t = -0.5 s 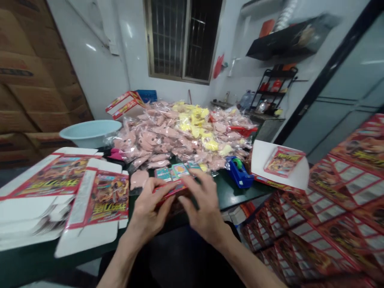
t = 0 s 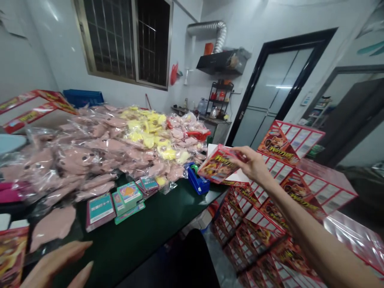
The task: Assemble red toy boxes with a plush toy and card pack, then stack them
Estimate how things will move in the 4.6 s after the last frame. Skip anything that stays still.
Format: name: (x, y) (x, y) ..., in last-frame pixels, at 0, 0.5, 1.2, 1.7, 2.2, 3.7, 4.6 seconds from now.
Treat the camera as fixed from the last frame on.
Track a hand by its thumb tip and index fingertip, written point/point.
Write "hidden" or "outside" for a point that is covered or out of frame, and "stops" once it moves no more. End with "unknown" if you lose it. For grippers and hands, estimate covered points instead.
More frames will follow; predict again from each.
red printed toy box: (219, 165) (225, 147) (224, 147) (218, 155) hidden (209, 165) (209, 165)
red printed toy box: (11, 256) (11, 256) (11, 256) (11, 256) (11, 256) (130, 252) (117, 244)
right hand: (230, 159)/(228, 152) (238, 147)/(230, 140) (225, 144)/(219, 141) (218, 156)/(217, 144) (169, 163)/(171, 160) (68, 250)/(53, 246) (116, 227)/(98, 222)

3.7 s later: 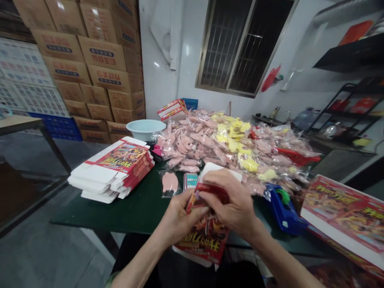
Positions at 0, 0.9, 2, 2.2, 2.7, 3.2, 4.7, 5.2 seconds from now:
red printed toy box: (205, 222) (194, 210) (197, 208) (197, 208) (198, 209) (198, 210) (186, 204) (178, 203)
left hand: (208, 205)/(207, 200) (187, 207)/(174, 180) (184, 196)/(193, 197) (180, 200)/(195, 197) (191, 202)/(200, 197) (187, 205)/(200, 198) (197, 200)/(190, 188) (194, 199)/(187, 189)
right hand: (208, 193)/(208, 186) (216, 198)/(212, 187) (220, 198)/(214, 190) (220, 197)/(217, 192) (221, 201)/(216, 196) (222, 200)/(216, 194) (301, 208)/(298, 209) (308, 220)/(309, 227)

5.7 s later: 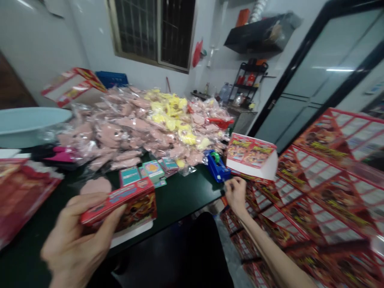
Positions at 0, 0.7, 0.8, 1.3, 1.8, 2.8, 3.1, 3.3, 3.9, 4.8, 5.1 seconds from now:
red printed toy box: (127, 209) (122, 213) (123, 212) (129, 214) (108, 232) hidden hidden hidden (124, 226) (127, 227) (123, 233)
yellow plush toy in clear bag: (187, 138) (187, 138) (187, 138) (187, 138) (187, 138) (187, 138) (187, 140) (187, 136) (108, 171) hidden hidden
left hand: (124, 206)/(108, 202) (123, 215)/(112, 210) (123, 217)/(111, 211) (122, 222)/(128, 203) (47, 263)/(28, 241) unknown
right hand: (227, 180)/(227, 184) (132, 212)/(156, 177) (129, 212)/(154, 177) (127, 208)/(152, 186) (147, 216)/(171, 184) (195, 138)/(194, 132) (189, 136)/(191, 134) (192, 127)/(195, 128) (137, 169)/(138, 158) (128, 194)/(144, 203) (61, 191)/(31, 158)

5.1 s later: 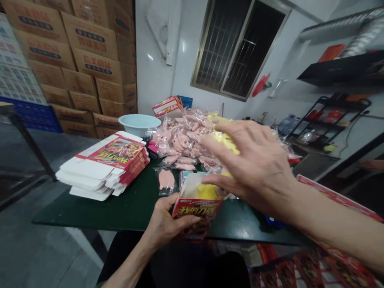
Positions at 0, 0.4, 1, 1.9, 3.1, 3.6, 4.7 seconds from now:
red printed toy box: (198, 213) (186, 196) (174, 202) (179, 202) stops
left hand: (199, 220)/(196, 208) (192, 211)/(188, 199) (166, 207)/(159, 188) (160, 191)/(163, 185) (165, 194)/(170, 189) (163, 194)/(167, 189) (173, 203)/(175, 197)
right hand: (207, 169)/(203, 150) (191, 206)/(181, 200) (205, 205)/(207, 191) (200, 196)/(200, 189) (196, 200)/(192, 193) (195, 198)/(191, 194) (188, 211)/(187, 200)

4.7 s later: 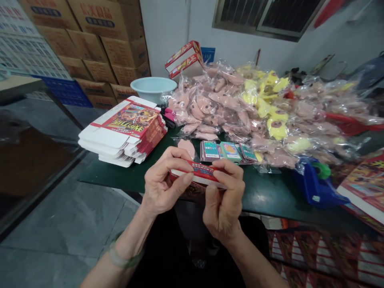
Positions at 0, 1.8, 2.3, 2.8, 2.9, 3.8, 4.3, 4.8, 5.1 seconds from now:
red printed toy box: (198, 178) (213, 167) (212, 168) (211, 169) (225, 171) (221, 171) (225, 170) (218, 178) (244, 166)
left hand: (193, 179)/(195, 172) (213, 174)/(206, 162) unknown

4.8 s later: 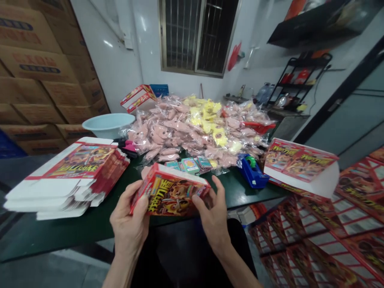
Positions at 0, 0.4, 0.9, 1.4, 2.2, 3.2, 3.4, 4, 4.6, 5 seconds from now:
red printed toy box: (173, 194) (183, 177) (214, 195) (244, 212) (323, 162) (307, 150) (292, 150) (283, 153) stops
left hand: (144, 194)/(141, 184) (175, 197)/(160, 173) unknown
right hand: (196, 196)/(213, 178) (182, 187)/(175, 173) (181, 244)/(183, 235) (329, 205)/(274, 183) (337, 156)/(340, 152) (284, 186)/(292, 176) (281, 184)/(288, 183) (285, 187)/(288, 185) (301, 153)/(305, 143) (305, 149)/(303, 145)

